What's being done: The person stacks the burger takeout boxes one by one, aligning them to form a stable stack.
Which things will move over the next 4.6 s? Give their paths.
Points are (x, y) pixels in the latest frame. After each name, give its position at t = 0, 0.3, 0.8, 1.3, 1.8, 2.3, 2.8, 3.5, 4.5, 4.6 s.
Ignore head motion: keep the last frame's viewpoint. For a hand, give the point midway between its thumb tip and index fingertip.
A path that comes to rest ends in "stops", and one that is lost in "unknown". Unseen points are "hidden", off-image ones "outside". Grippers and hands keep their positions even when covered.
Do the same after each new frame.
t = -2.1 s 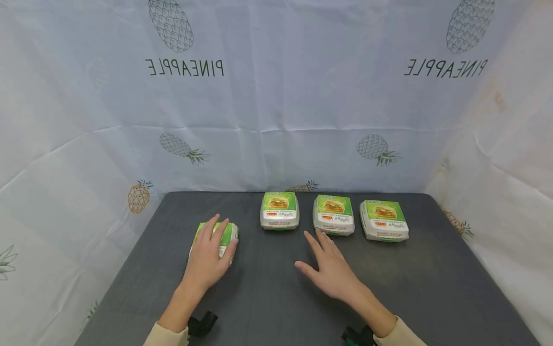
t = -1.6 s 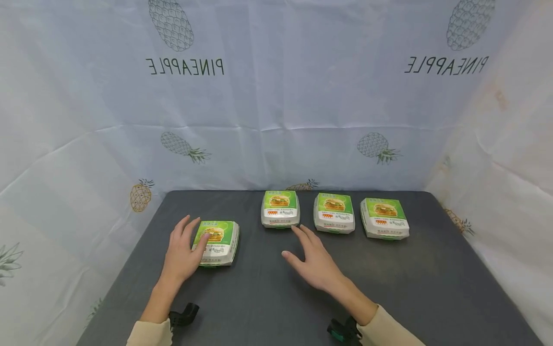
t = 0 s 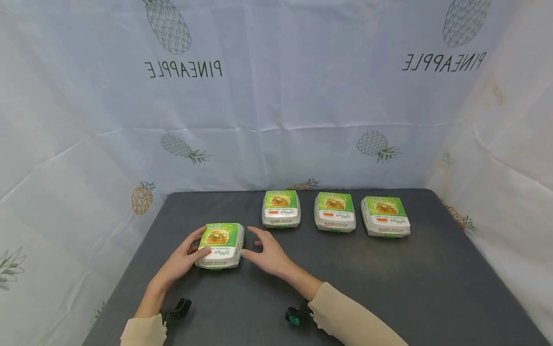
green and white burger box: (219, 245) (225, 248) (229, 250) (239, 252) (254, 254) (269, 254) (285, 256) (302, 257) (307, 259) (307, 259)
left hand: (205, 239) (210, 241) (215, 243) (226, 245) (241, 247) (256, 247) (273, 249) (289, 250) (293, 251) (293, 251)
right hand: (243, 241) (239, 242) (240, 244) (251, 246) (266, 248) (283, 248) (301, 251) (319, 252) stops

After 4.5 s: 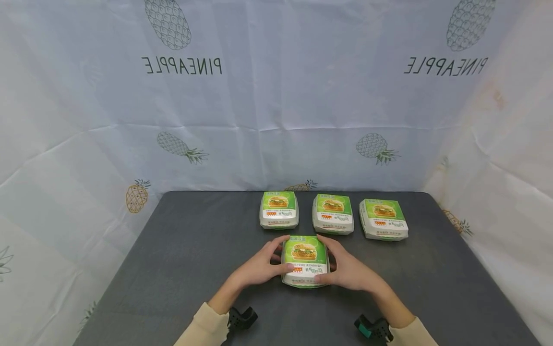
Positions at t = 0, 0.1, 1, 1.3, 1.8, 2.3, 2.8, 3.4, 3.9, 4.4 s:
left hand: (292, 253) (292, 253) (289, 253) (284, 249) (269, 219) (273, 204) (276, 206) (274, 206) (270, 204) (269, 204)

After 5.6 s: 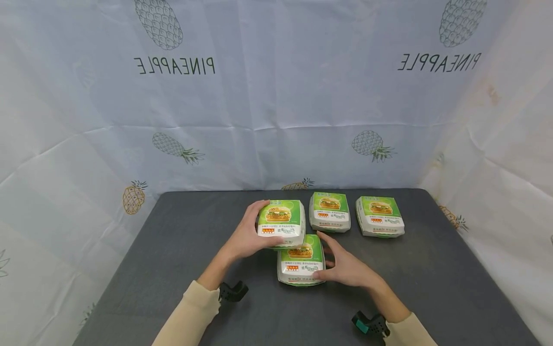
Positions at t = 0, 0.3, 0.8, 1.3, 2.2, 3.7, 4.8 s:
green and white burger box: (281, 223) (283, 229) (289, 236) (294, 240) (302, 243) stops
left hand: (275, 222) (277, 226) (284, 235) (289, 239) (297, 242) (290, 242) (291, 241)
right hand: (316, 254) (316, 254) (316, 254) (315, 253) (324, 244) (323, 244) (344, 218)

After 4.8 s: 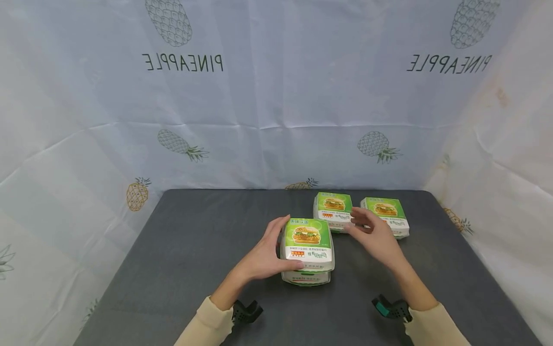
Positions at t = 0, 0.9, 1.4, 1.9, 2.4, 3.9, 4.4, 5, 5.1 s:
green and white burger box: (334, 211) (334, 212) (333, 211) (332, 211) (332, 207) (343, 186) (340, 193) (333, 209) (332, 211)
right hand: (350, 218) (345, 213) (343, 212) (341, 213) (342, 211) (358, 190) (356, 198) (350, 212) (349, 214)

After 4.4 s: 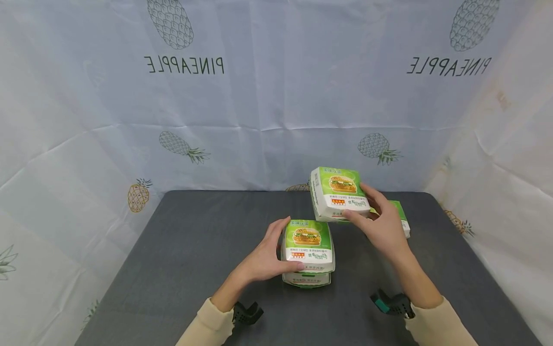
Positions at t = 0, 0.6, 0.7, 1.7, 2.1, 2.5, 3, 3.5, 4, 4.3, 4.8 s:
green and white burger box: (340, 194) (333, 210) (331, 212) (321, 226) (319, 227) (320, 230) (318, 228) (313, 229) stops
left hand: (297, 241) (296, 242) (296, 242) (297, 242) (298, 242) (297, 242) (292, 235) (290, 230) stops
right hand: (356, 199) (350, 214) (349, 216) (336, 231) (342, 230) (342, 231) (339, 231) (334, 232) (334, 233) (338, 232) (352, 226)

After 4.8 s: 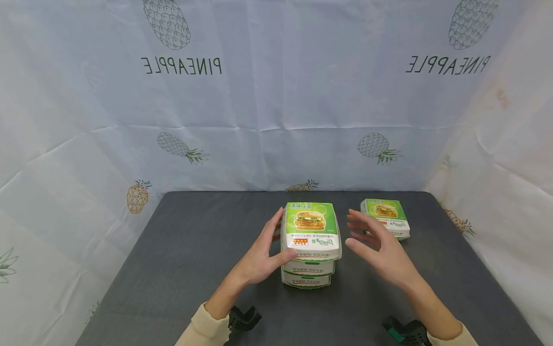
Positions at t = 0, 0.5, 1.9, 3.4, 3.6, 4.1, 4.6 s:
green and white burger box: (386, 217) (386, 217) (385, 219) (378, 205) (378, 202) (374, 196) (368, 193)
right hand: (351, 227) (373, 219) (399, 218) (394, 206) (394, 204) (393, 198) (388, 197)

